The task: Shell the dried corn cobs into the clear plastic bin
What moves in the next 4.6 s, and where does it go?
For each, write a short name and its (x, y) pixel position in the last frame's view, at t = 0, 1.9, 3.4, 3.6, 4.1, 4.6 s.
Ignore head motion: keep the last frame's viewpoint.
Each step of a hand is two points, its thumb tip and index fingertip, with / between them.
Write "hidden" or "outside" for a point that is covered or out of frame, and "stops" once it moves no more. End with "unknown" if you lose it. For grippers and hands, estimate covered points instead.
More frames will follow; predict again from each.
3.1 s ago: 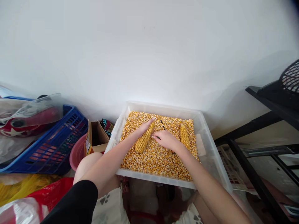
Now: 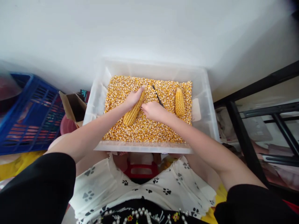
left hand: (144, 87)/(143, 97) (145, 90)/(143, 100) (155, 99)/(150, 106) (154, 98)/(149, 106) (147, 89)/(140, 100) (152, 95)/(146, 104)

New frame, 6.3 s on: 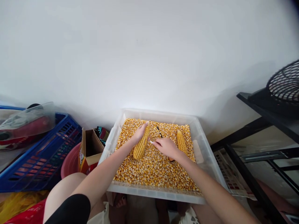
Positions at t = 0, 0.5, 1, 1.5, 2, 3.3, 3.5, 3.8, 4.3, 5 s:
left hand: (147, 123)/(150, 131) (151, 125)/(151, 132) (152, 125)/(152, 134) (153, 126)/(151, 135) (155, 128)/(151, 137) (159, 133)/(154, 140) (156, 129)/(150, 137) stops
right hand: (153, 142)/(156, 147) (154, 141)/(153, 141) (154, 142)/(155, 144) (155, 142)/(155, 145) (157, 148)/(154, 147) (156, 146)/(158, 149) (154, 148)/(155, 151) (155, 144)/(154, 146) (154, 145)/(154, 148) (153, 146)/(152, 148)

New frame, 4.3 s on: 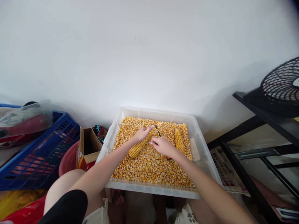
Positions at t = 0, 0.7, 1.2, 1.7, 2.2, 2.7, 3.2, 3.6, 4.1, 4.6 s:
small green-handled pick tool: (153, 142) hidden hidden hidden (152, 142) (153, 141) (154, 141) (154, 142) (155, 141) (157, 134)
left hand: (153, 126)/(147, 134) (152, 126)/(148, 135) (152, 127)/(148, 136) (151, 127)/(147, 136) (153, 127)/(147, 134) (153, 126)/(147, 135) (155, 129)/(149, 137) (156, 131)/(151, 139) (157, 130)/(151, 137) (149, 121)/(148, 129)
right hand: (151, 143)/(151, 146) (151, 144)/(150, 146) (152, 147)/(150, 146) (149, 143)/(149, 145) (151, 144)/(151, 146) (151, 141)/(152, 144) (152, 142)/(153, 145) (152, 144)/(153, 147) (152, 142)/(154, 146) (157, 126)/(155, 133)

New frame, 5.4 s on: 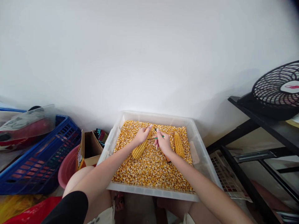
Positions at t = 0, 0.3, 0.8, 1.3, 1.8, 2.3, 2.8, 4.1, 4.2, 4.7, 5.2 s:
right hand: (157, 130)/(154, 138) (157, 130)/(155, 137) (156, 129)/(155, 137) (158, 130)/(155, 137) (155, 132)/(153, 138) (153, 135)/(151, 141) (153, 137)/(153, 143) stops

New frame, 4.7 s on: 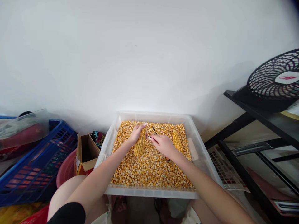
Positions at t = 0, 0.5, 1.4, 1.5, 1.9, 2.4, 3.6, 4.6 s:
left hand: (146, 125)/(147, 132) (146, 125)/(147, 132) (149, 126)/(146, 133) (149, 126)/(146, 133) (149, 126)/(145, 133) (148, 126)/(147, 132) (148, 127)/(147, 134) (151, 130)/(149, 136)
right hand: (151, 139)/(150, 140) (151, 139)/(151, 142) (151, 141)/(152, 143) (151, 141)/(152, 143) (152, 142)/(152, 142) (151, 141)/(151, 143) (152, 143)/(150, 143) (153, 145)/(151, 146)

